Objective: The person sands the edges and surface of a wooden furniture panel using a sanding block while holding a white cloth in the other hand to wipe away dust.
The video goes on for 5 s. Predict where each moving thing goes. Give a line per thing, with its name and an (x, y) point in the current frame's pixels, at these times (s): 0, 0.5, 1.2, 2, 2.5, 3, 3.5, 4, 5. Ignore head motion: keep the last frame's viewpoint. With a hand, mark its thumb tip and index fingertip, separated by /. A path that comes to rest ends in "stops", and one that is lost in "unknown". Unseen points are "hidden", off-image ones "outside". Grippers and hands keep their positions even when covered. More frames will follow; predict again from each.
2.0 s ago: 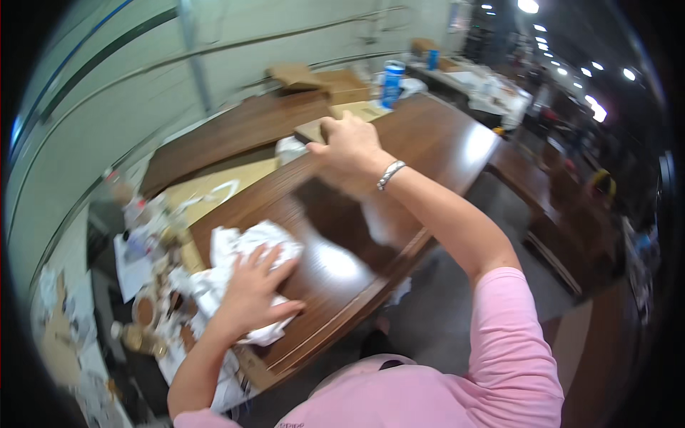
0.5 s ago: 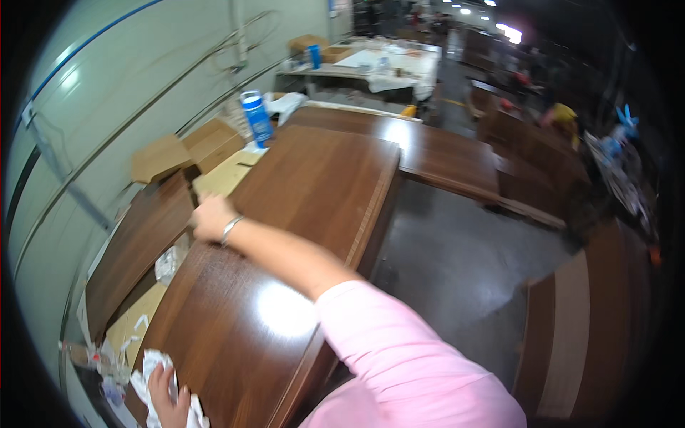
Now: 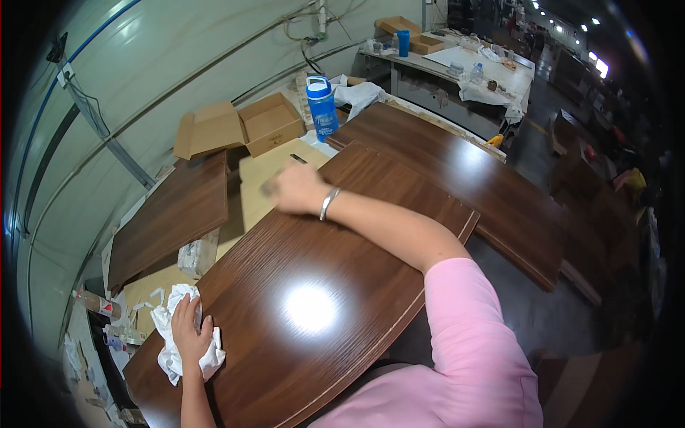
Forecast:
dark sanding block: (269, 187) (362, 119) (499, 203) (480, 191) (461, 194) (367, 380) (473, 196) (315, 396) outside
white wiping cloth: (187, 334) (186, 336) (184, 319) (184, 303) (195, 273) (187, 284) (191, 298) (160, 333) (161, 427)
left hand: (207, 322)/(195, 299) (203, 321)/(194, 302) (203, 304)/(196, 287) (205, 290)/(198, 271) (181, 281)/(198, 258) (202, 269)/(196, 255) (212, 274)/(205, 259) (171, 313)/(164, 298) outside/(157, 412)
right hand: (276, 200)/(279, 189) (360, 126)/(373, 120) (488, 212)/(495, 203) (491, 198)/(485, 188) (462, 204)/(464, 189) (349, 376)/(363, 340) (467, 210)/(483, 188) (326, 399)/(326, 378) outside

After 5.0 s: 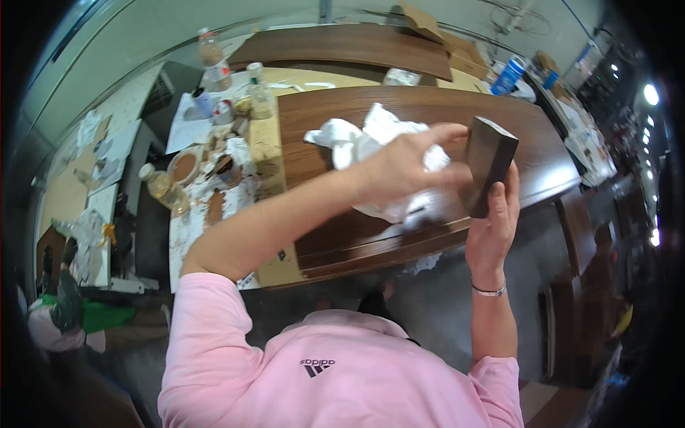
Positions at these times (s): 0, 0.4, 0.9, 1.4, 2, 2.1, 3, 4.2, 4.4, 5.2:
dark sanding block: (487, 166) (231, 150) (277, 181) stops
white wiping cloth: (377, 158) (376, 165) (451, 145) (448, 150) (450, 152) (451, 153) (452, 153) (389, 184) (389, 184) (348, 225)
small folded sandpaper strip: hidden hidden (213, 229) (226, 216) (271, 147) (290, 178) (279, 134) (371, 179) (406, 191) (466, 171)
left hand: (458, 173)/(455, 123) (242, 162)/(225, 145) (219, 227)/(212, 219) (232, 225)/(228, 210) (275, 157)/(274, 140) (289, 177)/(292, 158) (284, 142)/(285, 127) (348, 171)/(355, 175) (384, 175)/(385, 183) (331, 251)/(349, 233)
right hand: (492, 185)/(494, 151) (375, 178)/(375, 128) (436, 146)/(435, 131) (435, 149)/(437, 135) (435, 153)/(438, 138) (438, 155)/(441, 140) (441, 155)/(443, 140) (377, 214)/(354, 167) (406, 214)/(386, 169) (466, 168)/(468, 161)

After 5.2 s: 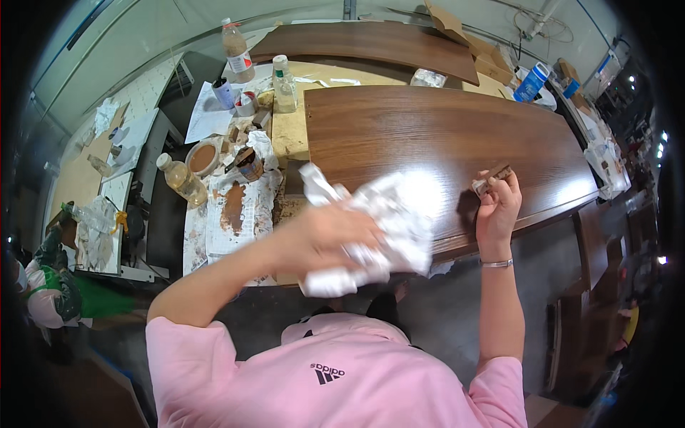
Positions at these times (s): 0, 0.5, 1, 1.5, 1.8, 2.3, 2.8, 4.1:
white wiping cloth: (372, 230) (346, 172) (285, 123) (268, 273) (264, 271) (246, 231) (361, 127) (416, 113)
small folded sandpaper strip: (491, 179) (491, 186) (474, 154) (307, 88) (381, 84) (348, 90) (421, 87) (474, 97)
left hand: (353, 256)/(373, 238) (337, 199)/(348, 177) (267, 119)/(271, 116) (258, 273)/(259, 266) (251, 272)/(253, 267) (222, 232)/(223, 226) (343, 125)/(339, 109) (422, 134)/(422, 116)
right hand: (491, 176)/(494, 169) (492, 185)/(493, 173) (470, 153)/(471, 146) (310, 91)/(315, 92) (378, 87)/(379, 87) (351, 93)/(357, 98) (430, 95)/(432, 96) (481, 102)/(482, 102)

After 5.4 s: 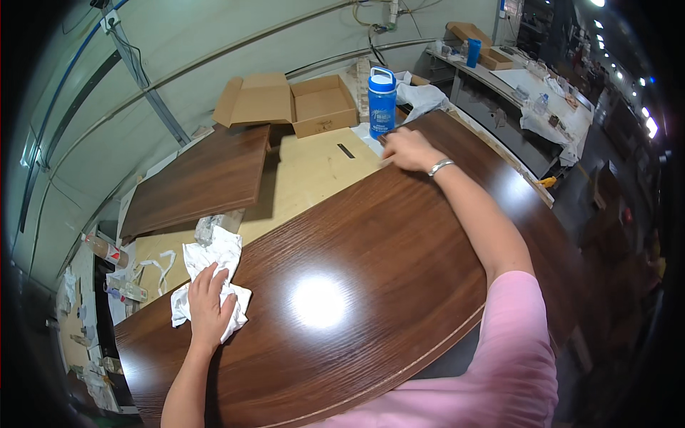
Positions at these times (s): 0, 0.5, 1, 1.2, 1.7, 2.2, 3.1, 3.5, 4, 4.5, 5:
white wiping cloth: (212, 284) (212, 282) (210, 283) (212, 283) (209, 281) (205, 279) (204, 274) (207, 276) (159, 314) (139, 325) (138, 325)
small folded sandpaper strip: (384, 150) (431, 147) (415, 152) (438, 173) (518, 266) (494, 307) (419, 367) (444, 350) outside outside outside
left hand: (232, 299)/(224, 276) (231, 299)/(223, 275) (229, 299)/(222, 275) (229, 299)/(222, 275) (221, 292)/(215, 272) (216, 284)/(211, 265) (214, 279)/(212, 260) (221, 279)/(217, 261) (168, 323)/(167, 305) (149, 333)/(146, 315) (148, 333)/(145, 315)
right hand: (384, 164)/(385, 161) (423, 150)/(423, 146) (421, 156)/(414, 149) (445, 179)/(437, 170) (523, 271)/(516, 261) (491, 309)/(498, 294) (433, 363)/(437, 354) (440, 352)/(451, 339) outside outside outside

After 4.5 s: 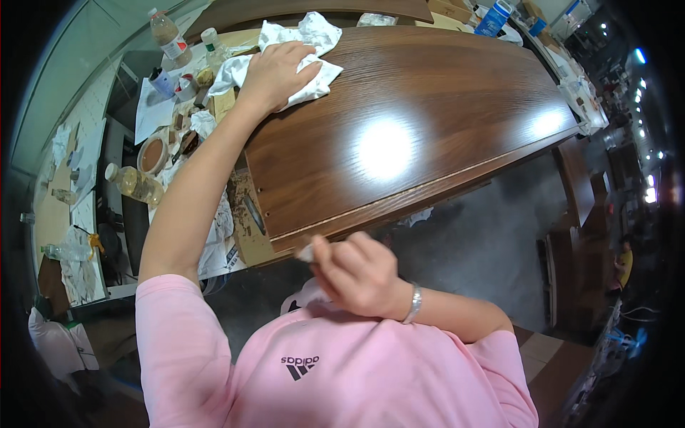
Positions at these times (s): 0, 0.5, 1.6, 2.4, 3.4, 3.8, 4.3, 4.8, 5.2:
white wiping cloth: (284, 64) (282, 65) (488, 145) (553, 121) (543, 122) (548, 118) (538, 128) (276, 200) (395, 172)
small folded sandpaper strip: (306, 253) (283, 253) (465, 311) (556, 208) (568, 112) (565, 110) (549, 88) (545, 92) (544, 92)
left hand: (313, 69)/(310, 52) (315, 67)/(308, 51) (467, 182)/(500, 166) (550, 143)/(560, 132) (541, 146)/(548, 133) (549, 139)/(553, 128) (532, 144)/(548, 126) (294, 227)/(274, 212) (409, 198)/(411, 178)
right hand: (326, 258)/(320, 242) (305, 262)/(293, 241) (465, 311)/(465, 316) (556, 204)/(552, 208) (565, 115)/(570, 116) (562, 113)/(567, 113) (547, 92)/(552, 89) (545, 90)/(540, 91) (544, 91)/(540, 91)

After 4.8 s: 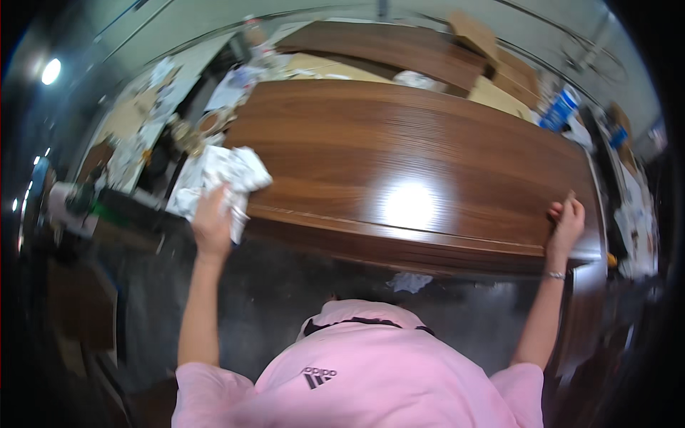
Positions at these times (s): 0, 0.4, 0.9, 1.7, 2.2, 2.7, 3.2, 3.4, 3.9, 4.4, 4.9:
white wiping cloth: (227, 182) (296, 201) (372, 212) (231, 193) (437, 205) (419, 199) (550, 220) (474, 219) (518, 226) (473, 165) (440, 150)
small folded sandpaper strip: (570, 199) (572, 200) (572, 201) (572, 202) (532, 180) (352, 128) (350, 147) (341, 149) (342, 149) (471, 195) (470, 253)
left hand: (229, 204)/(222, 187) (304, 227)/(308, 210) (385, 249)/(395, 228) (233, 225)/(233, 202) (459, 203)/(463, 160) (358, 145)/(357, 137) (350, 161)/(350, 156) (342, 163)/(343, 159) (342, 161)/(341, 156) (464, 215)/(466, 199) (460, 177)/(460, 150)

